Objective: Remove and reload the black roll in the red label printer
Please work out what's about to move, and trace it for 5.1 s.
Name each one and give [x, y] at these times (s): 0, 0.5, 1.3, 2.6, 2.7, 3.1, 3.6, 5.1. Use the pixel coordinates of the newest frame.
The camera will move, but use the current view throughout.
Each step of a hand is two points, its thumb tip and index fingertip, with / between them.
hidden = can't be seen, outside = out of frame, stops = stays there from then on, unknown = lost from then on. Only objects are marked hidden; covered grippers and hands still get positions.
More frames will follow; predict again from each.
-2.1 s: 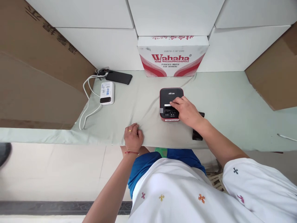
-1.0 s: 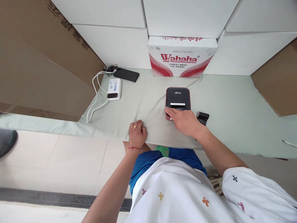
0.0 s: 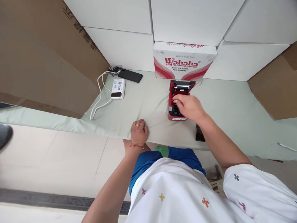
black ribbon roll: [175, 108] [176, 104] [191, 126] stops
black ribbon roll: [200, 134] [200, 134] [201, 127] [179, 109] [181, 109] [182, 109] hidden [180, 107]
left hand: [144, 126]/[147, 123] [143, 126]/[147, 123] [143, 126]/[146, 123] [173, 124]/[181, 115] [174, 125]/[183, 116] [173, 124]/[182, 117] [163, 112]/[173, 99] [169, 107]/[161, 94]
right hand: [177, 102]/[172, 101] [179, 104]/[177, 102] [198, 117]/[195, 112] [181, 102]/[177, 99] [182, 95]/[177, 93] [187, 94]/[181, 89] [187, 105]/[179, 107] [189, 116]/[179, 115]

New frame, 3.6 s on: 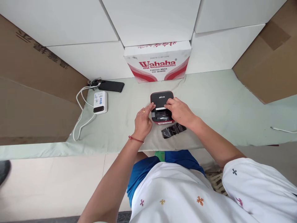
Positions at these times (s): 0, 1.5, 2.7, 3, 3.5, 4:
black ribbon roll: [174, 129] [174, 129] [174, 129] [173, 131] [161, 116] [162, 111]
black ribbon roll: hidden [163, 111] [195, 123] [195, 128] stops
left hand: [148, 119]/[155, 104] [154, 112]/[145, 100] [153, 116]/[155, 111] stops
right hand: [171, 108]/[165, 111] [173, 119]/[163, 120] [198, 115]/[196, 111] [180, 127]/[182, 126] [166, 109]/[163, 105] [159, 100]/[156, 100]

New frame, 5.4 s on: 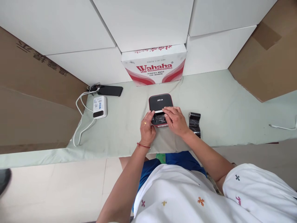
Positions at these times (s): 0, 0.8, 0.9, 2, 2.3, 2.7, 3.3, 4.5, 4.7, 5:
black ribbon roll: [161, 113] [161, 113] [161, 113] [161, 113] [161, 112] [164, 112] [176, 136] stops
black ribbon roll: [194, 123] [194, 123] [194, 123] [194, 123] [194, 123] [194, 123] [195, 125] [162, 117] stops
left hand: [152, 125]/[155, 112] [152, 115]/[141, 104] [152, 115]/[142, 104] [151, 120]/[150, 112] [150, 120]/[150, 113] [150, 120]/[150, 113] [150, 121]/[150, 114] [150, 121]/[151, 115] [150, 121]/[150, 115] [147, 122]/[147, 114]
right hand: [166, 115]/[161, 110] [170, 131]/[161, 122] [171, 131]/[161, 123] [165, 104]/[164, 105] [163, 111]/[162, 108] [171, 109]/[168, 106] [196, 118]/[194, 113] [155, 100]/[151, 100] [158, 96]/[155, 86] [168, 109]/[160, 105]

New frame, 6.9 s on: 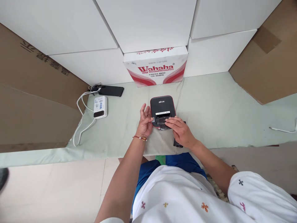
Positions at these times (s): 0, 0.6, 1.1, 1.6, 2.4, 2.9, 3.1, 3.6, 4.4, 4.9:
black ribbon roll: [178, 141] [178, 141] [178, 141] [178, 141] [166, 119] [161, 113] stops
black ribbon roll: [162, 117] [162, 117] [161, 116] [197, 126] stops
left hand: [152, 118]/[145, 103] [152, 116]/[147, 106] [149, 117]/[154, 112] [151, 116]/[154, 112] unknown
right hand: [174, 128]/[162, 124] [168, 110]/[164, 111] [163, 112]/[162, 108] [198, 117]/[197, 113] [168, 114]/[163, 108] [159, 108]/[155, 106] [158, 96]/[154, 88] [169, 113]/[160, 111] [174, 132]/[161, 129] [172, 118]/[163, 119]

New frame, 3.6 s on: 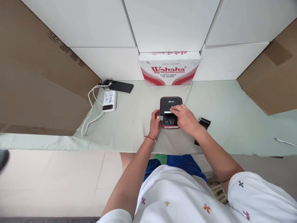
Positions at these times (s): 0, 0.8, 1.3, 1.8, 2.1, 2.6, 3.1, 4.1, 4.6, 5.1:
black ribbon roll: [171, 112] [171, 112] [171, 112] [169, 113] [181, 114] [190, 139] stops
black ribbon roll: [203, 127] [203, 127] [203, 127] [203, 127] [203, 127] [201, 132] [202, 134] [172, 115] stops
left hand: [157, 116]/[159, 110] [159, 115]/[158, 109] [160, 115]/[155, 105] [159, 115]/[161, 110] stops
right hand: [177, 113]/[168, 110] [181, 131]/[169, 128] [180, 118]/[171, 118] [171, 110]/[168, 108] [184, 112]/[182, 107] [197, 123]/[195, 117] [207, 128]/[206, 126] [171, 110]/[168, 107] [179, 98]/[173, 92] [177, 108]/[170, 101]

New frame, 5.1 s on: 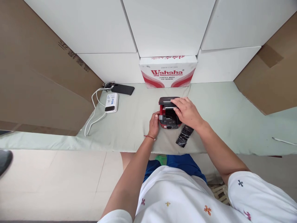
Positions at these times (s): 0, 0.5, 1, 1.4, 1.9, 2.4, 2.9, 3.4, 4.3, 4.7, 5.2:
black ribbon roll: [185, 135] [185, 135] [185, 135] [185, 135] [185, 135] [185, 135] [185, 135] [184, 136] [170, 114] [170, 113] hidden
black ribbon roll: [170, 118] [170, 118] [170, 118] [170, 118] [170, 118] [169, 115] [193, 125] [200, 128] stops
left hand: [156, 114]/[161, 113] [154, 115]/[160, 113] [158, 115]/[159, 111] [159, 115]/[157, 107] [160, 116]/[155, 106] [157, 115]/[159, 111] [157, 114]/[161, 114] [160, 115]/[160, 118] [161, 115]/[160, 117] [161, 115]/[160, 118] [161, 115]/[159, 114]
right hand: [176, 108]/[169, 102] [176, 115]/[168, 117] [178, 123]/[167, 119] [179, 128]/[167, 124] [182, 128]/[169, 125] [172, 112]/[170, 110] [198, 119]/[196, 117] [187, 132]/[184, 129] [169, 111]/[168, 111] [169, 99]/[168, 89] [179, 118]/[168, 112]

